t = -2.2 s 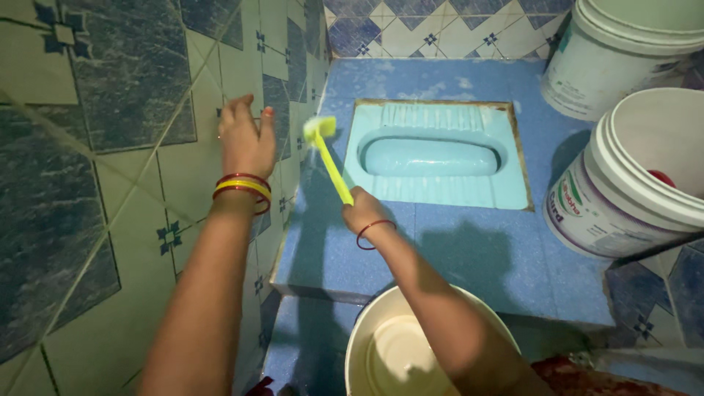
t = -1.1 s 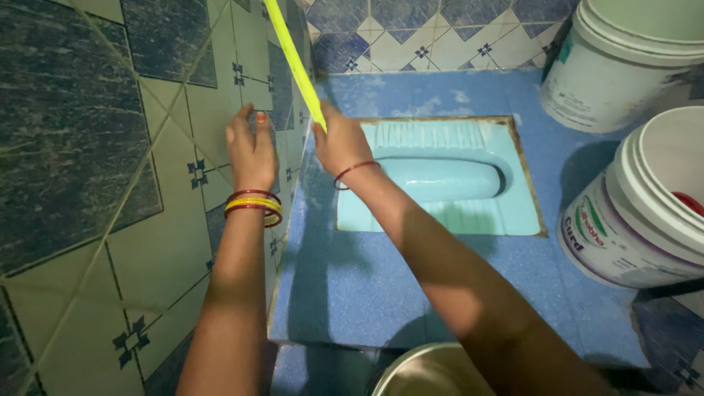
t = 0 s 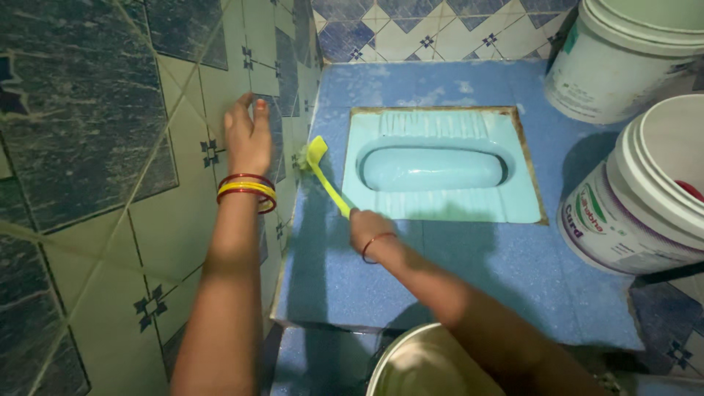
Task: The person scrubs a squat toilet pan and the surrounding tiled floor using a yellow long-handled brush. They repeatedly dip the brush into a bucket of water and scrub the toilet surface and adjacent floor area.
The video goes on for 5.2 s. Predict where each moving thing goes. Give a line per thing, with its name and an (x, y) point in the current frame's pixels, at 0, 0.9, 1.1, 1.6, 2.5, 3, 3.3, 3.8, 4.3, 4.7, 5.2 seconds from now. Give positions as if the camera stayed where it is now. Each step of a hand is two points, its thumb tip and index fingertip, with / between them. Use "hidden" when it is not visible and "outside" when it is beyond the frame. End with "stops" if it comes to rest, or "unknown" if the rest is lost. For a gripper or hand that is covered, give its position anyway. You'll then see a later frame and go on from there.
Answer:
yellow long-handled brush: (333, 192) (282, 120) (315, 200) (295, 125) (327, 158) (299, 40) (310, 57) (348, 133) (427, 143) (507, 163) (565, 181)
red plastic mug: (691, 191) (691, 191) (691, 191) (691, 191) (691, 191) (691, 191) (691, 191) (691, 191) (691, 191) (691, 191) (668, 193)
left hand: (261, 103)/(248, 93) (234, 62)/(214, 42) (239, 75)/(216, 57) (232, 72)/(216, 53) (256, 90)/(248, 81) (255, 89)/(248, 80) (257, 94)/(251, 86) (343, 146)/(353, 165) (441, 151)/(438, 157) (519, 174)/(515, 177) (570, 196)/(562, 207)
right hand: (355, 228)/(355, 224) (325, 214)/(324, 184) (333, 249)/(334, 232) (320, 201)/(324, 177) (340, 196)/(343, 189) (306, 85)/(311, 76) (326, 109)/(328, 96) (361, 162)/(356, 165) (659, 97)/(665, 104) (658, 196)/(680, 199) (693, 193)/outside

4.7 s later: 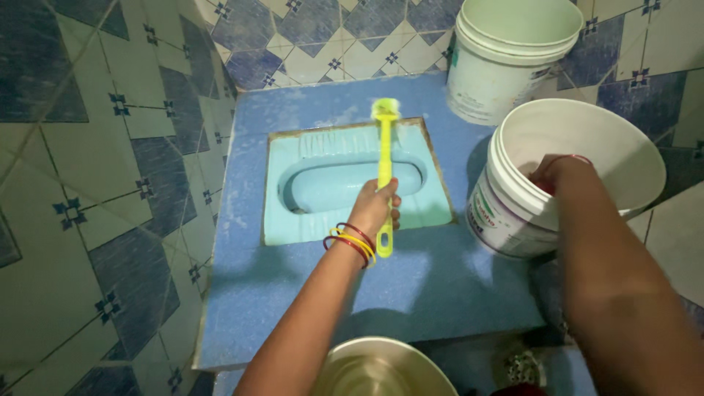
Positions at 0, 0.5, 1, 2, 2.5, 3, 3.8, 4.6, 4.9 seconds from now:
yellow long-handled brush: (385, 174) (430, 184) (278, 186) (250, 202) (291, 198) (261, 173) (226, 176) (166, 54) (228, 174)
red plastic mug: (541, 183) (531, 179) (519, 60) (565, 103) (549, 156) (553, 177) stops
left hand: (395, 183)/(396, 185) (435, 198)/(433, 208) (288, 193)/(292, 201) (249, 207)/(265, 214) (295, 206)/(305, 204) (267, 190)/(281, 185) (221, 220)/(202, 217) (214, 211)/(194, 200) (201, 216)/(182, 206)
right hand: (531, 180)/(548, 180) (554, 174)/(568, 170) (504, 35)/(518, 10) (546, 107)/(563, 95) (557, 155)/(578, 149) (334, 162)/(336, 166) (232, 196)/(239, 195) (186, 85)/(185, 71) (228, 182)/(236, 184)

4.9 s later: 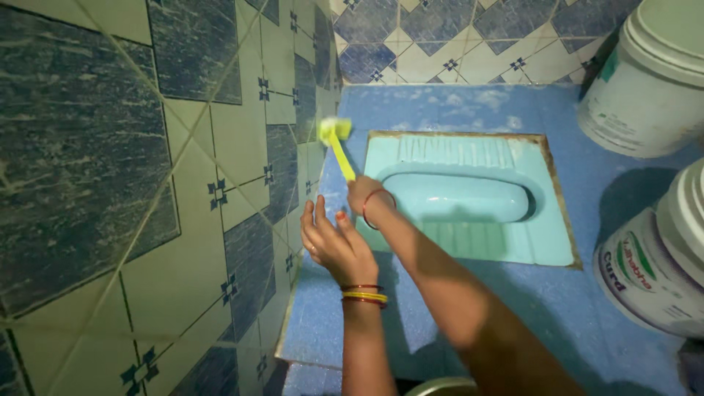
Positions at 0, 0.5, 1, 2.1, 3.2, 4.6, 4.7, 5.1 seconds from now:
yellow long-handled brush: (345, 167) (339, 210) (333, 244) (266, 252) (322, 253) (335, 375) (337, 361) (338, 361)
left hand: (340, 213)/(321, 198) (292, 228)/(279, 214) (272, 250)/(263, 231) (198, 307)/(209, 272) (177, 311)/(201, 272) (273, 270)/(273, 254) (273, 271)/(277, 255) (275, 283)/(281, 271)
right hand: (346, 175)/(350, 178) (342, 227)/(350, 227) (335, 271)/(340, 266) (288, 372)/(302, 333) (317, 299)/(318, 267) outside (374, 392)/(372, 379) outside

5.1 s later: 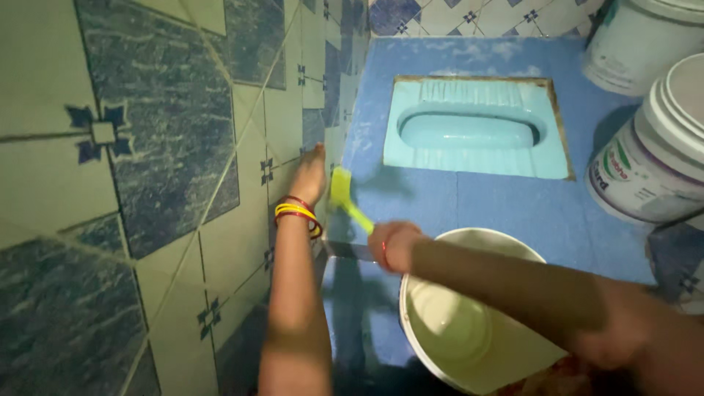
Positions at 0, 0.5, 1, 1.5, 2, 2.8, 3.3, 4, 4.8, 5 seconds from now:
yellow long-handled brush: (365, 222) (358, 225) (358, 213) (356, 194) (482, 164) (470, 173) (518, 222) (506, 244) (462, 212) (449, 212)
left hand: (320, 146)/(321, 147) (330, 156)/(318, 142) (332, 155)/(327, 150) (343, 149)/(341, 147) (387, 144)/(380, 146) (414, 149)/(398, 149) (417, 147)/(401, 145) (412, 167)/(387, 167) (399, 158)/(380, 158) (401, 157)/(382, 157)
right hand: (393, 258)/(391, 250) (385, 269)/(380, 259) (378, 262)/(377, 253) (380, 233)/(376, 226) (516, 185)/(506, 178) (504, 187)/(501, 182) (557, 254)/(562, 238) (577, 251)/(585, 261) (511, 235)/(520, 230) (489, 237)/(495, 234)

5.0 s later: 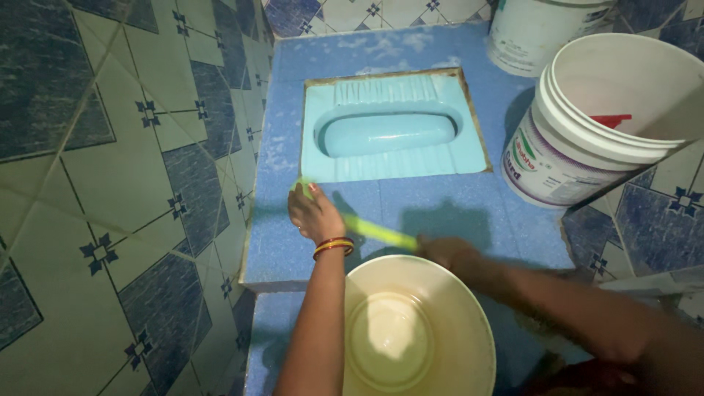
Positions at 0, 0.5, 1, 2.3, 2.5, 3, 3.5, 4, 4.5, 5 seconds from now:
yellow long-handled brush: (376, 231) (434, 186) (473, 190) (499, 184) (470, 200) (426, 198) (409, 177) (469, 174) (484, 162) (376, 197)
left hand: (314, 186)/(297, 186) (321, 188)/(303, 187) (330, 191)/(309, 190) (352, 210)/(324, 196) (356, 210)/(326, 194) (360, 210)/(333, 190) (373, 211)/(345, 188) (377, 217)/(353, 194) (406, 217)/(393, 210) (390, 197)/(391, 205)
right hand: (416, 253)/(423, 247) (458, 221)/(467, 216) (508, 222)/(510, 216) (538, 226)/(542, 224) (504, 225)/(511, 233) (464, 232)/(467, 226) (436, 216)/(438, 208) (526, 193)/(516, 179) (511, 201)/(502, 178) (379, 232)/(378, 233)

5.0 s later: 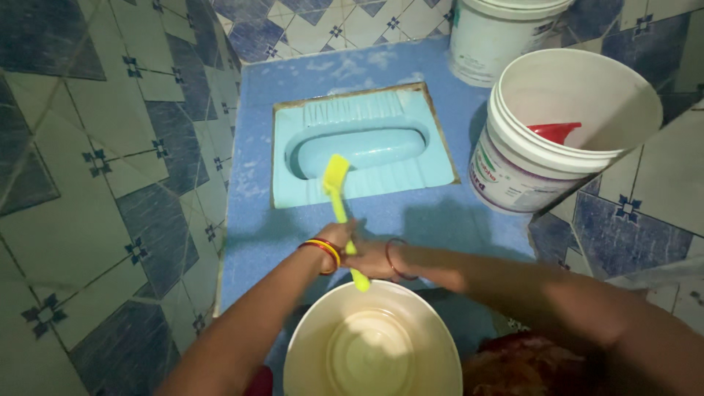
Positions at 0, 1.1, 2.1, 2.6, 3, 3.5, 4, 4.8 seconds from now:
yellow long-handled brush: (343, 220) (369, 187) (312, 197) (348, 187) (386, 198) (337, 143) (377, 135) (361, 140)
white curd bucket with purple label: (557, 132) (561, 118) (534, 122) (530, 130) stops
left hand: (357, 218)/(361, 225) (306, 215)/(324, 195) (265, 225)/(272, 219) (335, 208)/(330, 208) (352, 232)/(349, 226) (356, 194)/(335, 177) (361, 183)/(345, 155) (354, 172)/(340, 157)
right hand: (347, 256)/(348, 255) (496, 96)/(522, 116) (456, 95)/(475, 97) (367, 180)/(381, 183) (369, 180)/(385, 188) (346, 169)/(347, 176) (368, 150)/(375, 152) (362, 162)/(365, 169)

